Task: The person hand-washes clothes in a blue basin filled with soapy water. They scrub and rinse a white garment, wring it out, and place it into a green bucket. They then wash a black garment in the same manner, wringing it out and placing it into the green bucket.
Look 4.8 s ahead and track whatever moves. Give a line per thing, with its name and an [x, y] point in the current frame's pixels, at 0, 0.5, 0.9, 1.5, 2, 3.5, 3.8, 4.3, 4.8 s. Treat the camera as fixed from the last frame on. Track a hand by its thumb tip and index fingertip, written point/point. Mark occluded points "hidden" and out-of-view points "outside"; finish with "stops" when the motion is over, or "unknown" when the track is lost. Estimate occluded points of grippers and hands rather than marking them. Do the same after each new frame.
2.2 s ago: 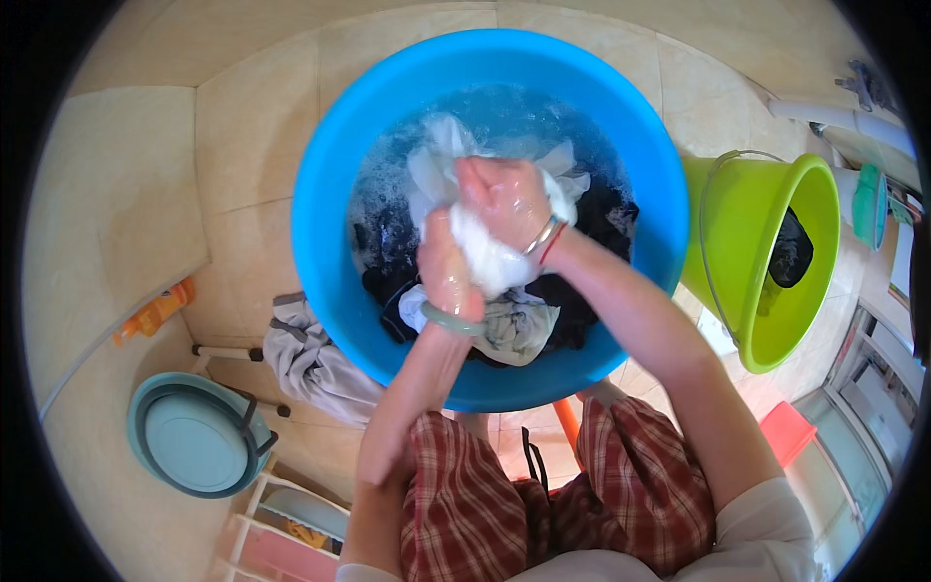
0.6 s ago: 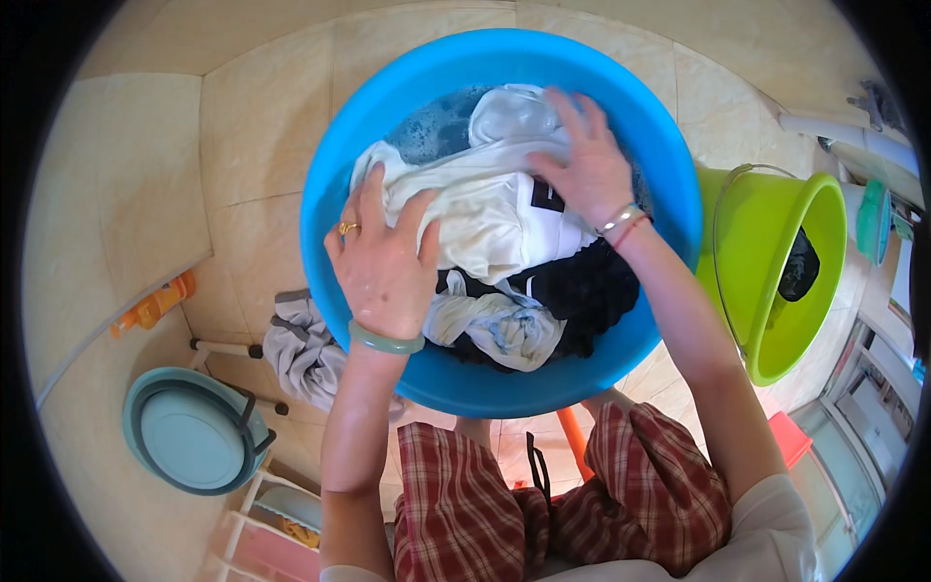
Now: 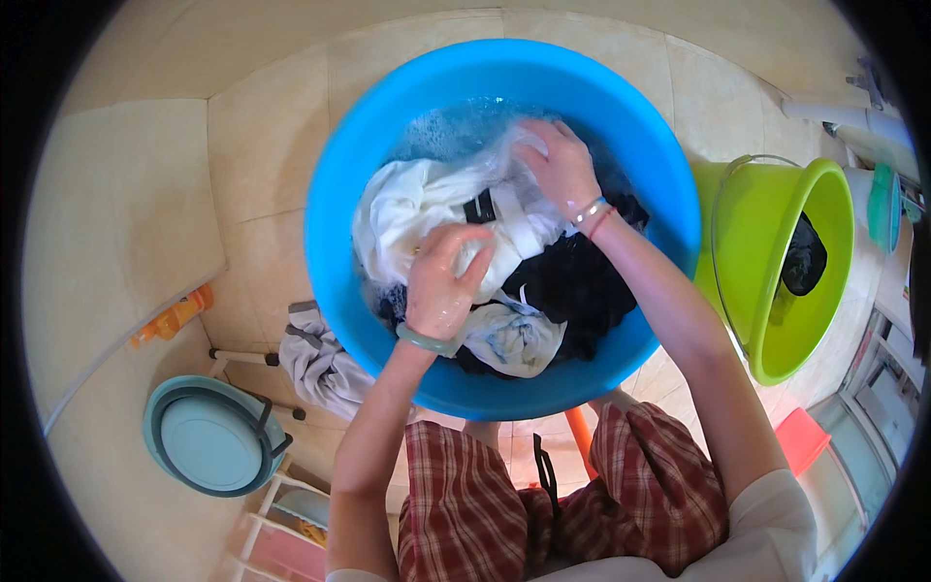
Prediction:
white garment: [458, 211] [481, 216] [476, 214] [470, 199] [476, 206] [516, 205] [482, 196] [502, 210] [514, 212]
left hand: [490, 250]/[486, 229] [421, 173]/[453, 191] [442, 199]/[464, 186] [398, 178]/[426, 155] [433, 172]/[463, 161] [380, 239]/[389, 209] [402, 202]/[379, 179] [412, 170]/[430, 155] [429, 212]/[460, 196]
right hand: [524, 146]/[524, 125] [414, 330]/[422, 314] [473, 184]/[487, 197] [497, 160]/[508, 139] [452, 308]/[442, 301] [587, 133]/[578, 137] [483, 155]/[476, 119] [471, 169]/[469, 161] [418, 226]/[438, 234]

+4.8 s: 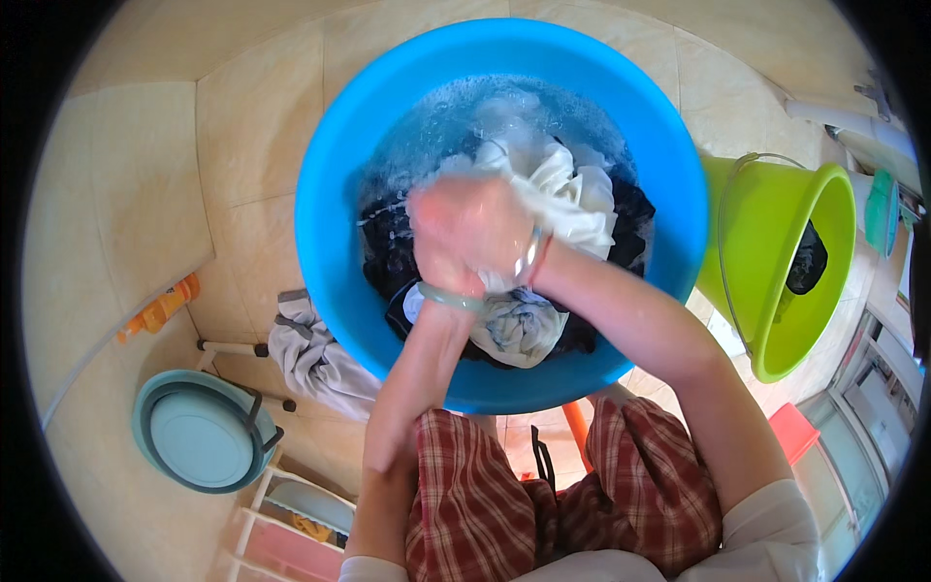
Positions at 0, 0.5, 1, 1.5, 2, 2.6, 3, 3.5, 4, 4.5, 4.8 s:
white garment: [524, 196] [528, 210] [536, 202] [534, 211] [528, 234] [528, 245] [473, 235] [503, 211] [490, 230] [517, 206] [506, 204]
left hand: [433, 193]/[465, 178] [447, 212]/[470, 198] [446, 225]/[471, 203] [446, 211]/[474, 201] [461, 299]/[448, 304] [454, 251]/[445, 230] [326, 250]/[323, 205] [442, 183]/[409, 156] [417, 177]/[477, 162] [420, 214]/[450, 189] [425, 180]/[441, 167]
right hand: [421, 208]/[442, 217] [449, 215]/[468, 218] [443, 265]/[461, 268] [436, 293]/[462, 296] [554, 307]/[567, 308] [537, 197]/[513, 164] [506, 194]/[512, 172] [478, 156]/[474, 124] [417, 356]/[388, 346] [406, 252]/[423, 257] [507, 117]/[520, 111]

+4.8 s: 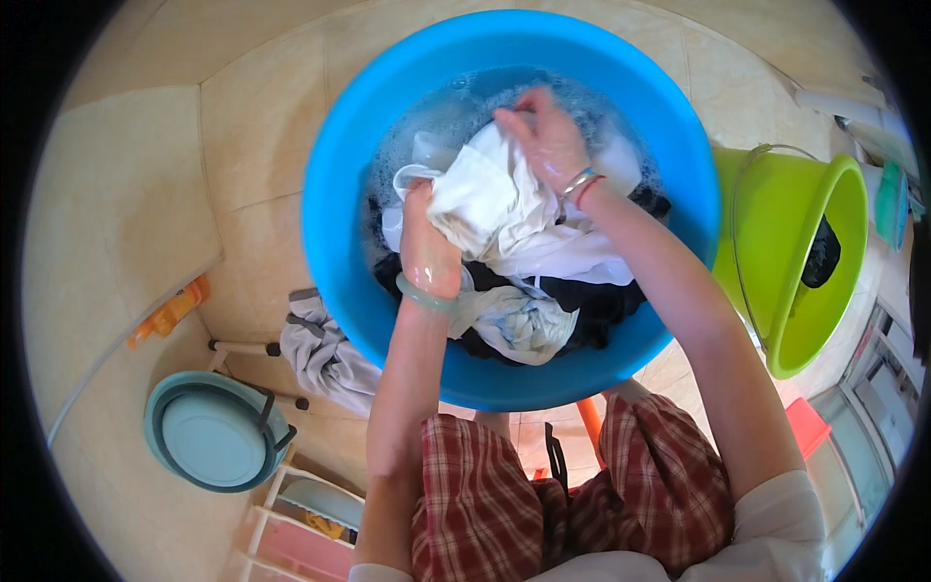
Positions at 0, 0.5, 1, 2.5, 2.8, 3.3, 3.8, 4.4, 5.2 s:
white garment: [506, 204] [500, 209] [501, 226] [493, 242] [469, 278] [485, 283] [497, 215] [509, 215] [485, 172]
left hand: [423, 183]/[440, 169] [427, 168]/[431, 147] [397, 192]/[454, 166] [439, 311]/[424, 303] [370, 452]/[353, 431] [333, 380]/[320, 339] [442, 307]/[412, 299] [409, 239]/[399, 207] [432, 198]/[418, 161]
right hand: [502, 116]/[516, 109] [486, 157]/[490, 147] [402, 349]/[413, 345] [498, 365]/[498, 342] [525, 232]/[494, 187] [663, 330]/[648, 305] [563, 260]/[557, 189] [594, 198]/[580, 113] [483, 172]/[476, 113]

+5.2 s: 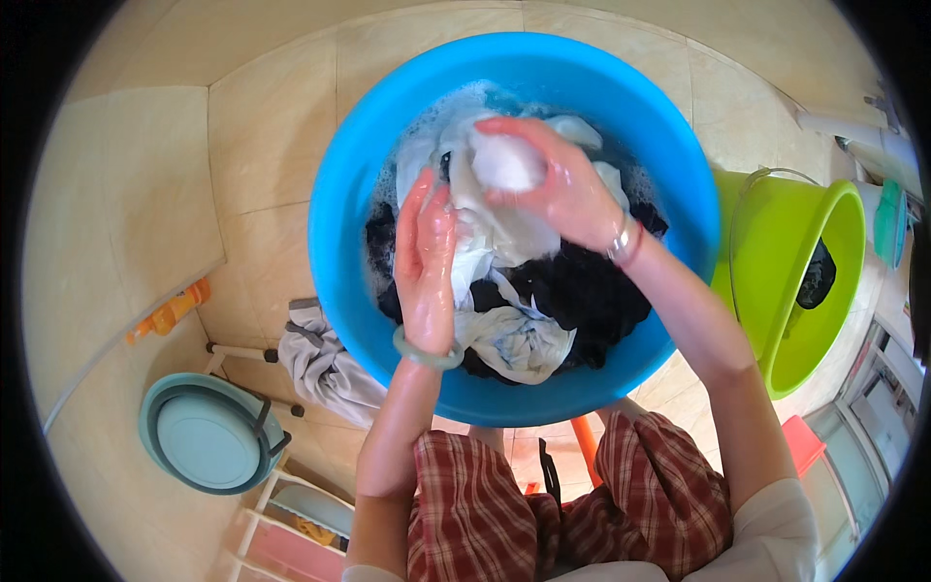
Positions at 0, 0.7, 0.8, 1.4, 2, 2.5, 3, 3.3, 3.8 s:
white garment: [492, 189] [501, 197] [506, 186] [513, 193] [524, 193] [511, 223] [468, 292] [494, 231] [449, 202]
left hand: [438, 214]/[424, 175] [417, 220]/[464, 190] [425, 216]/[463, 198] [419, 163]/[440, 153] [424, 205]/[445, 187] [467, 337]/[442, 282] [392, 432]/[347, 350] [401, 293]/[373, 239] [446, 233]/[447, 206]
right hand: [490, 189]/[485, 129] [409, 309]/[431, 303] [447, 234]/[458, 232] [502, 158]/[504, 147] [414, 272]/[427, 276] [451, 353]/[444, 333] [548, 244]/[549, 225] [667, 194]/[660, 141] [486, 218]/[469, 173]

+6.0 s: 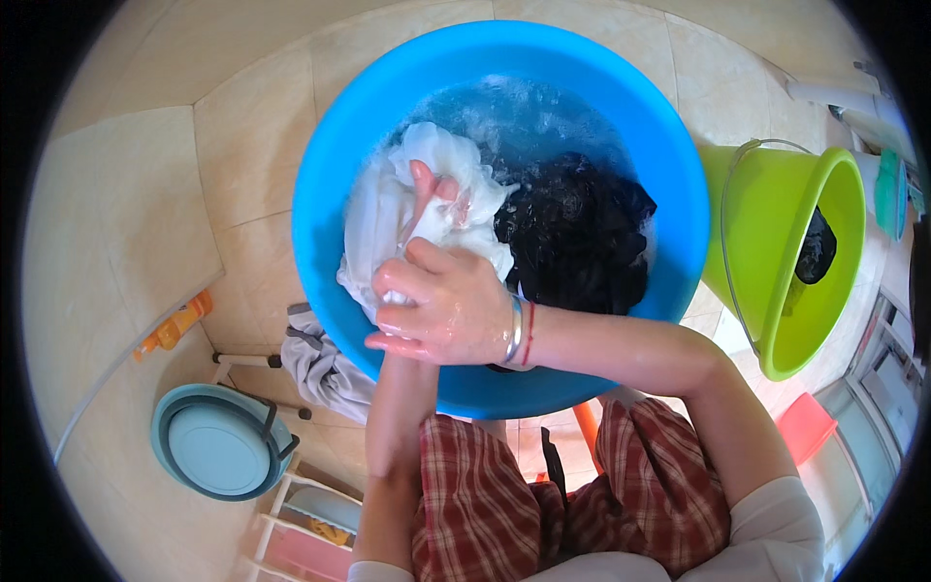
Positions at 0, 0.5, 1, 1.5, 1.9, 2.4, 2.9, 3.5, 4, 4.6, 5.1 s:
white garment: [422, 218] [437, 191] [411, 208] [417, 207] [430, 195] [423, 222] [418, 224] [436, 192] [435, 218] [431, 197] [441, 222]
left hand: [422, 170]/[458, 167] [394, 180]/[425, 158] [413, 173]/[449, 155] [408, 209]/[434, 187] [386, 179]/[427, 157] [418, 177]/[455, 166] [426, 202]/[448, 186] [410, 168]/[444, 148] [418, 181]/[445, 160] [399, 177]/[432, 154] [419, 182]/[458, 155]
right hand: [389, 341]/[405, 321] [501, 133]/[505, 120] [442, 244]/[446, 230] [403, 251]/[423, 250] [501, 151]/[504, 132] [422, 325]/[432, 310] [439, 207]/[450, 204] [495, 139]/[500, 133] [400, 347]/[414, 337] [507, 159]/[506, 133] [435, 330]/[424, 324]

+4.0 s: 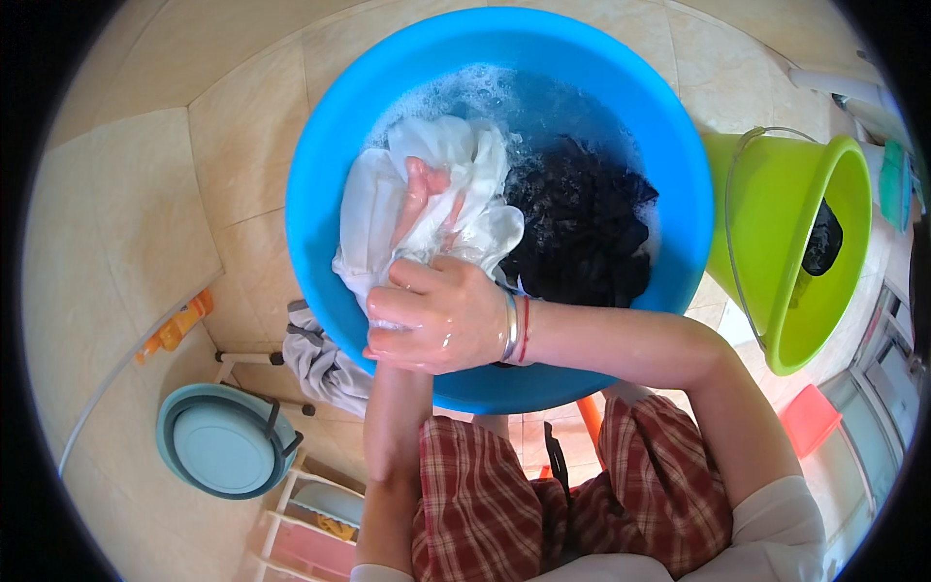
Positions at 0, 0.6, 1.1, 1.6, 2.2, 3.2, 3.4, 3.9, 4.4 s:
white garment: [429, 211] [427, 189] [436, 215] [435, 213] [467, 191] [469, 213] [473, 210] [496, 203] [489, 201]
left hand: [412, 174]/[439, 151] [392, 170]/[427, 146] [412, 174]/[452, 146] [416, 194]/[435, 182] [512, 214]/[503, 183] [472, 199]/[484, 180] [461, 193]/[479, 176] [478, 195]/[492, 185] [465, 205]/[487, 194]
right hand: [396, 344]/[409, 334] [504, 148]/[503, 122] [432, 326]/[420, 320] [453, 202]/[457, 202] [536, 129]/[534, 96] [460, 180]/[475, 183] [462, 183]/[477, 185] [471, 178]/[477, 173] [459, 201]/[467, 199]

